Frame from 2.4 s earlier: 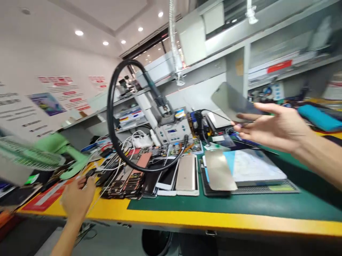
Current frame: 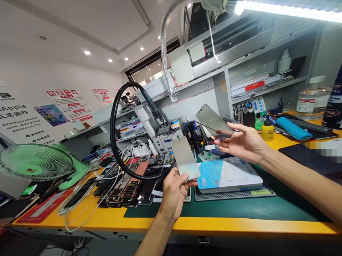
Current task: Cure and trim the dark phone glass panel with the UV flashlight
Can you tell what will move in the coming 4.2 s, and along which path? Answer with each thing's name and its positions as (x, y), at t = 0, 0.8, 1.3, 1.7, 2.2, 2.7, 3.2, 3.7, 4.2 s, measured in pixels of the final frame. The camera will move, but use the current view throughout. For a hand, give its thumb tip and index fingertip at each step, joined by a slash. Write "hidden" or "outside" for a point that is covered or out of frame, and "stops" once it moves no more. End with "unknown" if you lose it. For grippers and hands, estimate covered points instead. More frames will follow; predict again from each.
dark phone glass panel: (215, 122) (217, 122) (210, 129) (200, 133) (198, 135) (195, 134) (193, 137) (193, 137) (194, 142)
silver phone screen backing plate: (185, 158) (188, 139) (192, 140) (193, 143) (194, 142) (192, 138) (191, 139) (191, 139) (192, 142)
left hand: (188, 172)/(186, 168) (182, 144)/(187, 143) (186, 144)/(196, 143) (187, 147)/(194, 142) (193, 149)/(193, 142) (201, 151)/(199, 144) (200, 152)/(200, 147) (200, 151)/(198, 146) (196, 149)/(196, 147)
right hand: (226, 126)/(218, 130) (228, 123)/(218, 131) (212, 136)/(212, 137) (205, 147)/(209, 141) (204, 148)/(208, 143) (202, 150)/(202, 145) (201, 152)/(201, 148) (200, 153)/(200, 150) (204, 157)/(199, 149)

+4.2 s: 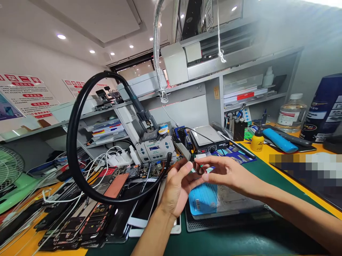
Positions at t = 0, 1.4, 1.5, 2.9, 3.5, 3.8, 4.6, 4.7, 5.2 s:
dark phone glass panel: (188, 154) (191, 149) (191, 149) (187, 154) (187, 154) (186, 155) (182, 170) (182, 170) (180, 183)
left hand: (191, 163)/(190, 160) (183, 161)/(193, 154) (184, 160)/(193, 155) (187, 165)/(190, 175) (188, 165)/(190, 169) (181, 160)/(185, 166) (171, 161)/(165, 179) (172, 161)/(167, 179) (156, 160)/(178, 154)
right hand: (201, 175)/(193, 163) (203, 175)/(198, 159) (205, 173)/(198, 159) (201, 172)/(202, 175) (201, 170)/(201, 174) (201, 173)/(203, 176) (197, 186)/(201, 189) (197, 187)/(201, 189) (198, 192)/(203, 197)

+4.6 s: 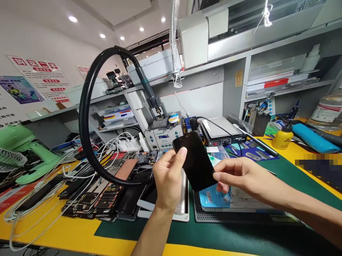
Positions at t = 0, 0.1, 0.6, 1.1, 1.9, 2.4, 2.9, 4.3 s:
dark phone glass panel: (196, 161) (196, 161) (194, 174) (193, 180) (195, 187) (195, 181) (197, 169) (196, 166)
left hand: (184, 149)/(177, 168) (186, 150)/(179, 168) (169, 147)/(192, 143) (167, 151)/(184, 139) (167, 153)/(185, 144) (169, 153)/(189, 143) (184, 149)/(181, 166) (187, 151)/(178, 168)
right hand: (211, 179)/(215, 182) (211, 180)/(215, 183) (214, 185)/(217, 191) (213, 195)/(217, 199) (215, 202)/(215, 204) (213, 197)/(212, 206) (213, 185)/(212, 193) (210, 175)/(212, 186)

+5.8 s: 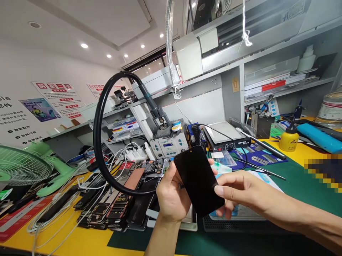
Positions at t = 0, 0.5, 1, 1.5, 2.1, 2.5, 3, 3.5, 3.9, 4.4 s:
dark phone glass panel: (199, 181) (200, 182) (200, 185) (199, 183) (202, 178) (201, 175) (201, 173) (200, 172) (201, 173) (206, 166)
left hand: (174, 159)/(200, 159) (175, 161)/(204, 159) (176, 164)/(198, 154) (173, 163)/(187, 147) (177, 158)/(188, 155) (189, 161)/(190, 162) (188, 160)/(192, 167) (187, 161)/(188, 174) (187, 161)/(185, 179) (188, 157)/(187, 158)
right hand: (216, 192)/(222, 209) (214, 191)/(225, 210) (213, 194)/(219, 206) (211, 196)/(213, 200) (213, 194)/(223, 204) (213, 193)/(225, 201) (216, 173)/(222, 197) (213, 172)/(214, 194) (213, 172)/(214, 193) (215, 173)/(224, 184)

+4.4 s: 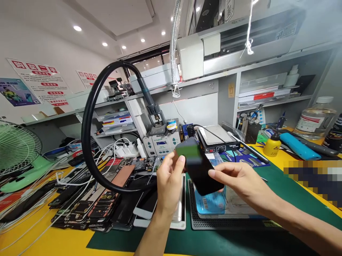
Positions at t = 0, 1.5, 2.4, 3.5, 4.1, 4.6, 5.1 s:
dark phone glass panel: (199, 166) (199, 162) (196, 157) (193, 154) (193, 154) (193, 154) (193, 160)
silver phone screen backing plate: hidden (198, 161) (195, 156) (192, 152) (192, 154) (192, 154) (192, 160)
left hand: (183, 156)/(182, 157) (200, 164)/(205, 175) (200, 164)/(200, 169) (199, 162)/(199, 166) (198, 162)/(198, 167) (197, 162)/(198, 171) (182, 156)/(188, 166)
right hand: (208, 173)/(215, 183) (216, 162)/(218, 167) (221, 164)/(217, 170) (215, 164)/(206, 159) (214, 166)/(209, 165) (213, 167)/(210, 164) (211, 173)/(211, 171)

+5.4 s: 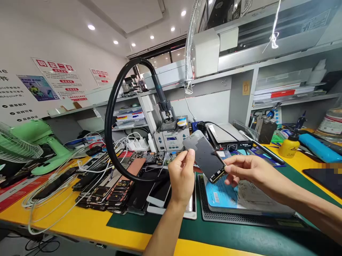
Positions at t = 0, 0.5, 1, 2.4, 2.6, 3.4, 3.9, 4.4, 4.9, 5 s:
dark phone glass panel: (205, 156) (205, 156) (204, 157) (223, 191) (218, 187) (215, 165) (219, 171) (225, 178) (225, 180) (225, 181)
left hand: (195, 151)/(198, 163) (194, 150)/(195, 165) (192, 150)/(196, 164) (205, 157)/(213, 165) (211, 159)/(217, 161) (201, 153)/(202, 158) (205, 157)/(204, 163) (212, 161)/(211, 167) (218, 168)/(218, 149) (217, 167)/(219, 151)
right hand: (223, 168)/(222, 169) (223, 168)/(221, 169) (223, 168)/(221, 169) (230, 193)/(222, 206) (230, 196)/(224, 197) (219, 177)/(222, 178) (226, 168)/(224, 166) (234, 161)/(227, 152) (232, 160)/(225, 153) (231, 160)/(224, 153)

